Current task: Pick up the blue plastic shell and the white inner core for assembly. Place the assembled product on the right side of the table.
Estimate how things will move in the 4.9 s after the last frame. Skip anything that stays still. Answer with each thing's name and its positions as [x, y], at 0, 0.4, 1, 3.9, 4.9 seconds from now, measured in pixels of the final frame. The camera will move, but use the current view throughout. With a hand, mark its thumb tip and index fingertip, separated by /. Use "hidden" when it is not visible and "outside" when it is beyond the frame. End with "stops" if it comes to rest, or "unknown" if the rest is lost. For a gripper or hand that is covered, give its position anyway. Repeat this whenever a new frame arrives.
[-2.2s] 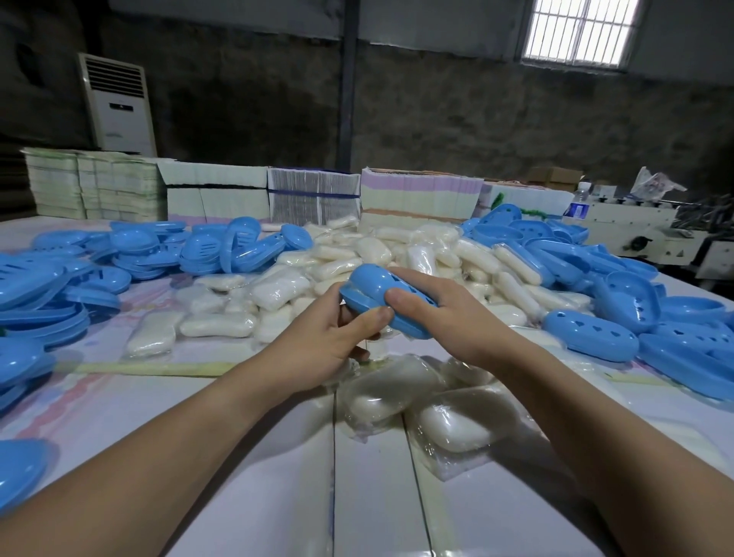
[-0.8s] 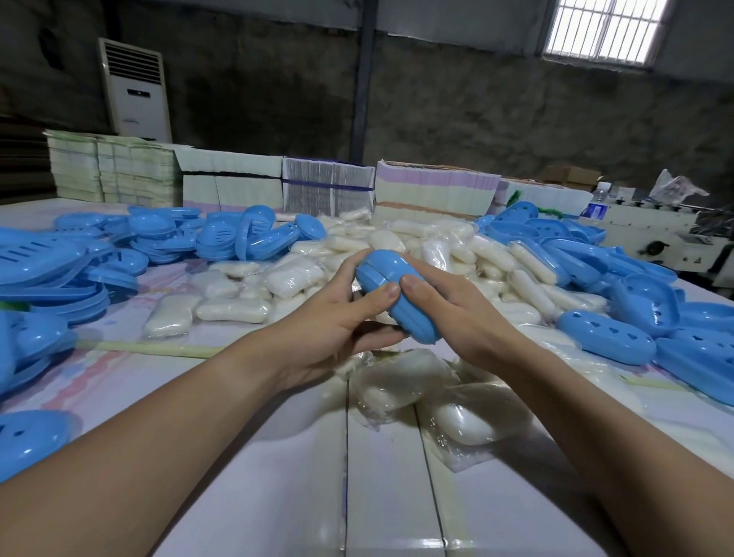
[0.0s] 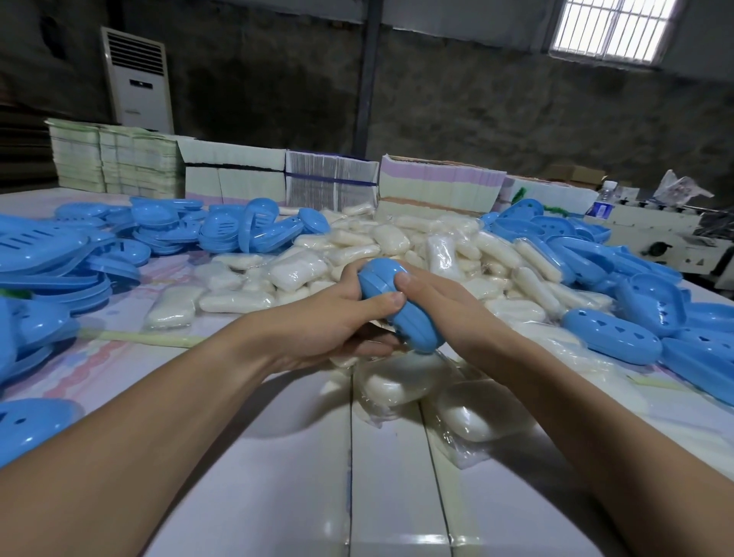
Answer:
blue plastic soap case: [400, 303] [398, 298] [395, 307] hidden outside
left hand: [403, 296]/[392, 266] [400, 287]/[398, 268] [400, 295]/[360, 249] unknown
right hand: [395, 271]/[371, 282] [397, 259]/[373, 259] [389, 266]/[362, 274] unknown

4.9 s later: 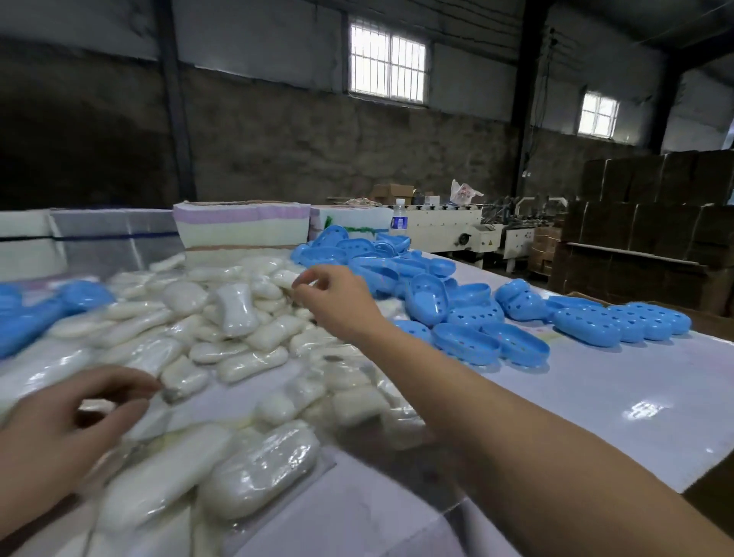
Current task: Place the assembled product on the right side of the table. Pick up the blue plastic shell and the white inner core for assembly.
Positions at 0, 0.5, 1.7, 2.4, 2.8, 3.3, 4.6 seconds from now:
blue slotted soap case base: hidden hidden hidden hidden outside [40, 350] [113, 361]

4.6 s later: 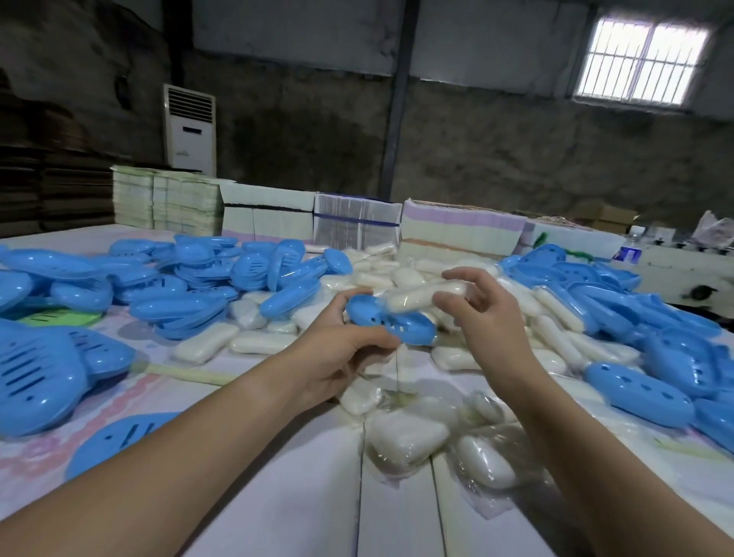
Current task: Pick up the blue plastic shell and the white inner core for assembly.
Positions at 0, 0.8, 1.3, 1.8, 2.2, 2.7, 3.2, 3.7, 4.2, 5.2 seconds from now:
blue slotted soap case base: [390, 322] [391, 328] [412, 335] [416, 340] [416, 340] [419, 339] [406, 342] [413, 339] [415, 344] [412, 331]
wrapped white soap bar: [424, 296] [391, 319] [412, 331] [417, 337] [417, 337] [420, 336] [402, 336] [407, 331] hidden hidden
blue perforated soap case lid: [681, 362] [681, 362] [681, 362] [681, 362] [646, 335] [530, 274] [423, 316] [435, 320] [432, 331] [428, 320]
left hand: [398, 345]/[384, 293] [402, 349]/[391, 302] [417, 373]/[409, 307] [415, 381]/[415, 314] [414, 379]/[416, 313] [422, 378]/[418, 312] [415, 362]/[414, 324] [421, 350]/[420, 325] [423, 362]/[425, 342] [420, 322]/[423, 319]
right hand: [435, 296]/[440, 279] [417, 317]/[403, 302] [569, 302]/[574, 285] [709, 377]/[710, 369] [661, 356]/[658, 348] [537, 262]/[539, 256] [427, 336]/[416, 297] [438, 338]/[424, 300] [429, 352]/[409, 307] [426, 326]/[415, 288]

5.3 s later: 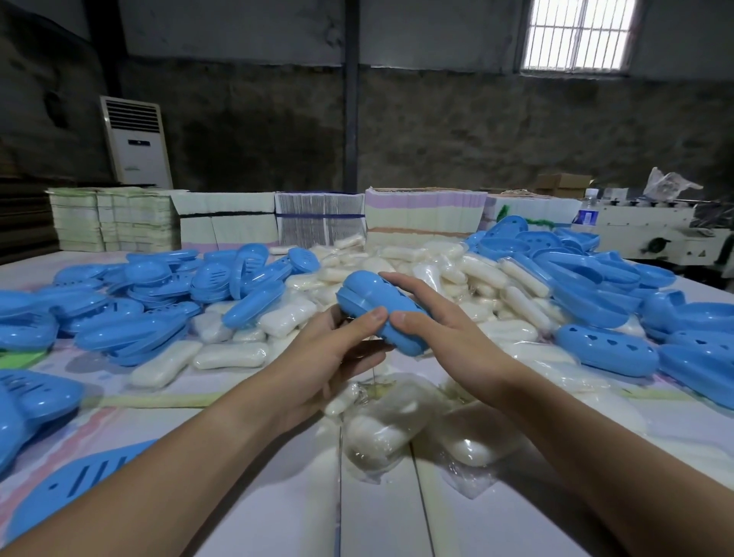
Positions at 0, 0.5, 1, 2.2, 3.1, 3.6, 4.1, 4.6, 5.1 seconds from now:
blue slotted soap case base: [377, 322] [381, 330] [384, 332] [378, 327] [381, 311] [379, 315] [386, 317] [493, 300] hidden
blue perforated soap case lid: [384, 309] [388, 319] [393, 321] [387, 316] [388, 297] [386, 294] [391, 297] [505, 285] hidden
left hand: [383, 310]/[390, 307] [385, 317]/[396, 316] [386, 318]/[400, 319] [383, 316]/[396, 315] [368, 294]/[372, 286] [376, 319]/[368, 276] [380, 331]/[369, 292] [384, 333]/[376, 288] unknown
right hand: [391, 313]/[375, 276] [393, 322]/[372, 282] [397, 324]/[370, 288] [389, 307]/[369, 281] [384, 336]/[385, 287] [391, 327]/[386, 290] [409, 311]/[391, 298] [489, 296]/[475, 270] unknown

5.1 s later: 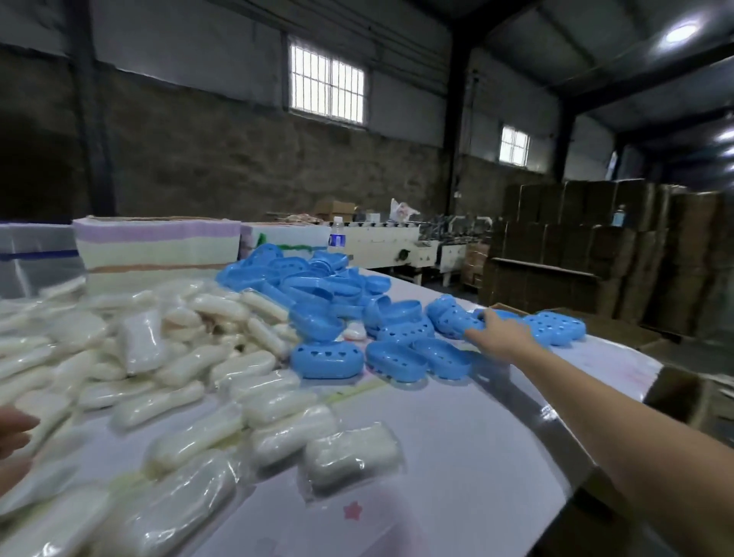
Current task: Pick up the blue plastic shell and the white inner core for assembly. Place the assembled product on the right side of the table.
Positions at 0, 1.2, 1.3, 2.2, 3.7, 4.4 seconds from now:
blue slotted soap case base: outside outside outside outside [58, 448] [25, 422]

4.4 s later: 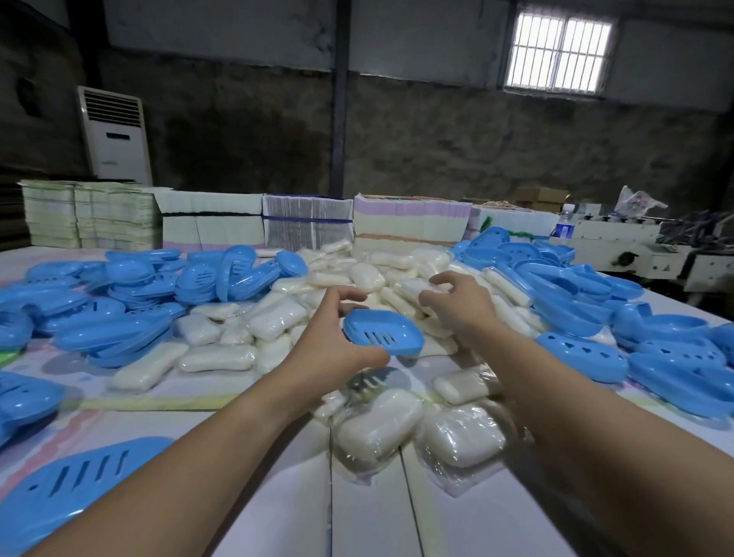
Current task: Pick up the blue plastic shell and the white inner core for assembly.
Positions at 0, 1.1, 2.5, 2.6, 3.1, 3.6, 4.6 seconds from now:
blue slotted soap case base: [383, 332] [380, 329] [400, 348] [404, 350] [398, 350] [401, 355] [392, 339]
wrapped white soap bar: [427, 294] [379, 318] [401, 338] [405, 340] [403, 341] [406, 346] hidden
blue perforated soap case lid: outside outside outside outside outside [657, 292] [402, 320]
left hand: [388, 359]/[370, 298] [376, 349]/[365, 304] [404, 373]/[401, 310] [405, 375]/[404, 312] [397, 377]/[400, 316] [399, 382]/[404, 322] [390, 337]/[391, 319]
right hand: [421, 294]/[430, 279] [420, 317]/[413, 297] [631, 297]/[625, 286] [663, 332]/[667, 316] [712, 384]/outside [624, 256]/[654, 254] [405, 327]/[403, 305]

